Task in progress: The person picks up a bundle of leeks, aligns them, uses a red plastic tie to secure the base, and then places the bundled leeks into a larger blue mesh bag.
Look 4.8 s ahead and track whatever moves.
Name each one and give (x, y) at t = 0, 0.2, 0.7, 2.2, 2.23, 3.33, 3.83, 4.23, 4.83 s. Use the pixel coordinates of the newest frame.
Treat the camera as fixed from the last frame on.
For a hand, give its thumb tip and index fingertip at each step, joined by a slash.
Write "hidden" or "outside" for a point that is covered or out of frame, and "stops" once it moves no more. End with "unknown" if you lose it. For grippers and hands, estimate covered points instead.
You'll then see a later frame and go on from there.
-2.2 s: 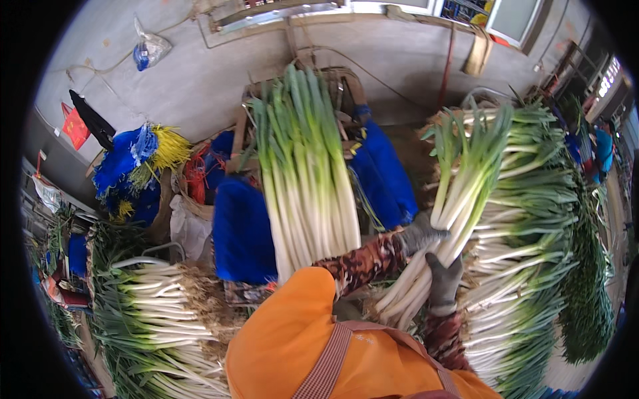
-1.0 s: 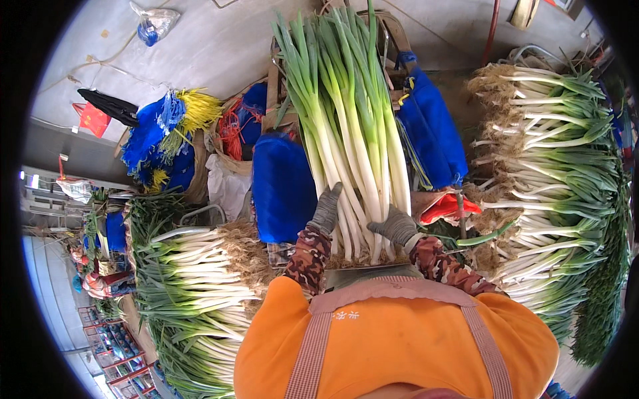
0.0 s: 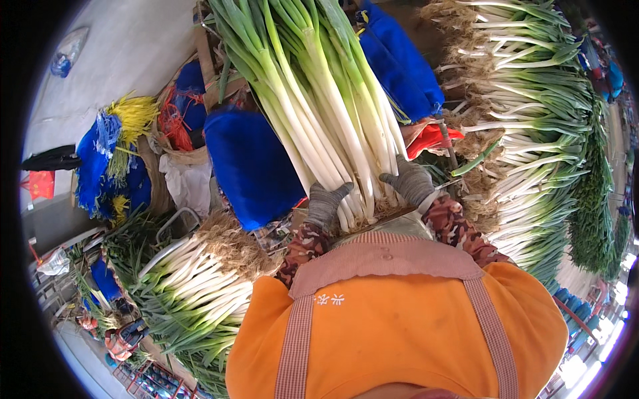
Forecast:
bunch of leeks: (324, 100) (325, 100) (317, 101) (321, 104) (321, 104) (315, 103) (312, 91) (319, 84) (321, 86)
leek leaf with white sheath: hidden hidden hidden hidden hidden hidden hidden (362, 57) outside
left hand: (352, 184)/(340, 179) (352, 186)/(340, 181) (353, 195)/(333, 181) (341, 231)/(340, 226) (338, 234)/(337, 227) (326, 281)/(323, 280) (376, 185)/(361, 176) (369, 196)/(365, 192) (370, 193)/(368, 191)
right hand: (383, 173)/(397, 158) (364, 179)/(379, 155) (360, 171)/(371, 160) (373, 187)/(369, 194) (373, 186)/(369, 193) (361, 152)/(365, 151) (371, 140)/(379, 137) (386, 12)/(381, 19) outside

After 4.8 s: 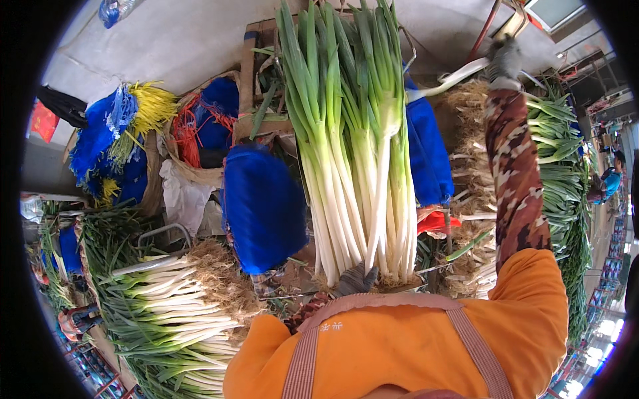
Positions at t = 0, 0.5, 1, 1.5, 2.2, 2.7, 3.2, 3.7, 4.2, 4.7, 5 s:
bunch of leeks: (354, 160) (356, 158) (354, 159) (353, 158) (346, 160) (343, 159) (349, 147) (354, 153) (353, 155) (353, 166) (352, 164)
leek leaf with white sheath: (469, 70) (397, 104) (442, 259) hidden hidden hidden hidden hidden hidden hidden hidden
green leek leaf: hidden hidden hidden hidden hidden hidden (396, 72) (492, 175) (456, 265) (468, 331) hidden
left hand: (377, 267)/(373, 264) (380, 266)/(377, 262) (389, 265)/(380, 263) (387, 273)/(373, 273) (323, 206)/(309, 187) (330, 175)/(313, 155) (392, 189)/(400, 171) (389, 185)/(397, 176) (404, 186)/(395, 171) (398, 181)/(398, 168) (376, 281)/(381, 276)
right hand: (507, 34)/(497, 36) (383, 116)/(385, 120) (445, 287)/(445, 285) (433, 283)/(436, 273) (387, 247)/(397, 220) (367, 171)/(390, 141) (398, 114)/(399, 111) (449, 167)/(432, 178) (426, 266)/(418, 277) (437, 351)/(435, 353) (434, 289)/(436, 280)

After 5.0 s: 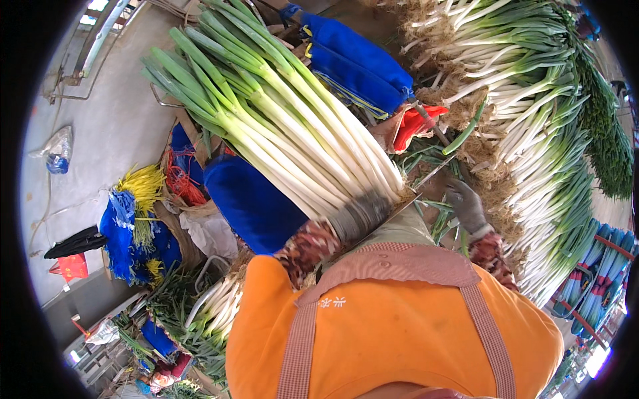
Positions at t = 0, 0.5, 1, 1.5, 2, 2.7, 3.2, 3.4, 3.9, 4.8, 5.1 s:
bunch of leeks: (290, 120) (288, 120) (286, 109) (283, 111) (270, 109) (277, 114) (282, 114) (296, 115) stops
left hand: (378, 213)/(382, 206) (335, 189)/(334, 175) (292, 137)/(264, 127) (284, 125)/(264, 119) (243, 89)/(211, 83) (239, 92)/(212, 88) (287, 122)/(248, 119) (351, 198)/(337, 172) (385, 209)/(396, 188) (466, 208)/(466, 201) (483, 194)/(484, 188)
right hand: (447, 194)/(446, 183) (367, 168)/(369, 145) (312, 112)/(309, 81) (288, 113)/(271, 93) (297, 143)/(288, 113) (267, 104)/(263, 65) (301, 138)/(299, 101) (356, 177)/(349, 156) (448, 208)/(447, 201) (478, 247)/(476, 248) (492, 248)/(489, 250)

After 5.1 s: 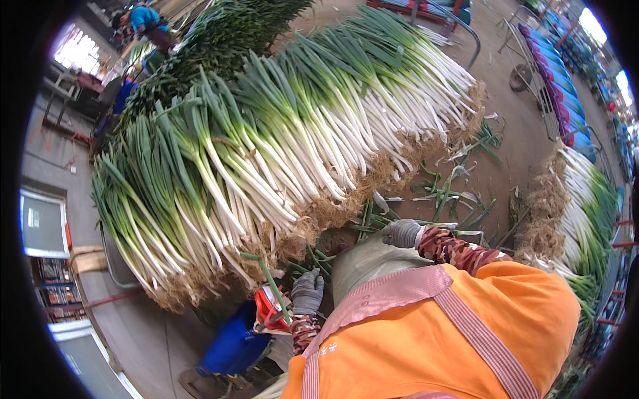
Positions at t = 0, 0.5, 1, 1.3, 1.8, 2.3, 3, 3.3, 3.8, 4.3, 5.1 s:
bunch of leeks: hidden hidden (330, 102) (330, 102) (296, 129) (309, 114) (302, 84) (306, 84) (298, 104) (300, 90) (305, 87)
leek leaf with white sheath: hidden hidden hidden hidden hidden hidden hidden hidden (294, 105) (346, 119) hidden
left hand: (321, 278)/(317, 270) (328, 236)/(325, 232) (363, 222)/(356, 217) (341, 219)/(334, 214) (311, 220)/(309, 219) (318, 201)/(315, 198) (299, 133)/(306, 134) (314, 133)/(320, 138) (319, 150)/(320, 154) (315, 149)/(327, 155) (321, 145)/(323, 147)
right hand: (385, 241)/(389, 238) (400, 226)/(399, 225) (400, 174)/(400, 174) (359, 169)/(358, 171) (321, 178)/(330, 163) (340, 157)/(343, 160) (325, 144)/(328, 151) (325, 150)/(335, 155) (298, 116)/(304, 122) (345, 130)/(340, 137) (428, 146)/(428, 136)

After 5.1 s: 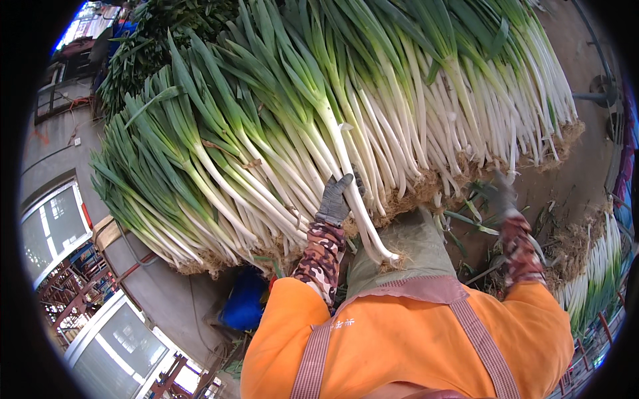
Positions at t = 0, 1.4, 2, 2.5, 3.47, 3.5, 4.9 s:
bunch of leeks: (326, 135) (287, 123) (316, 114) (370, 87) (423, 89) (426, 87) (400, 132)
left hand: (349, 175)/(353, 168) (313, 165)/(317, 149) (347, 174)/(354, 163) (391, 141)/(390, 134) (425, 161)/(415, 143) (426, 163)/(415, 142) (416, 201)/(409, 174)
right hand: (487, 183)/(494, 169) (408, 190)/(410, 182) (424, 140)/(433, 133) (417, 116)/(422, 113) (450, 131)/(457, 122) (451, 131)/(459, 123) (456, 97)/(462, 93)

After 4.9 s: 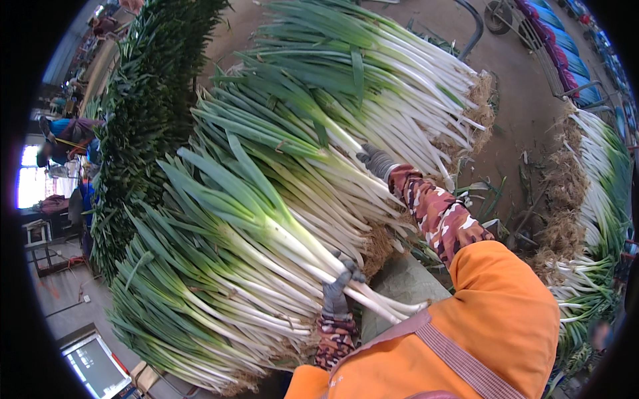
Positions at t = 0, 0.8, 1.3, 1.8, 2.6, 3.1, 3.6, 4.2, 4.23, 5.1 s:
bunch of leeks: (288, 239) (323, 135) (338, 125) (345, 138) (339, 161) (342, 116) (346, 120) (350, 127) (351, 128) (356, 137)
left hand: (347, 273)/(336, 253) (398, 166)/(379, 156) (395, 152)/(385, 147) (395, 177)/(391, 169) (387, 196)/(395, 181) (386, 151)/(393, 134) (385, 157)/(391, 145) unknown
right hand: (357, 154)/(362, 145) (415, 100)/(418, 86) (399, 91)/(399, 98) (410, 182)/(405, 184) (410, 212)/(400, 206) (413, 174)/(400, 174) (420, 86)/(425, 67) (407, 86)/(412, 75) (407, 87)/(410, 77) (414, 164)/(409, 162)

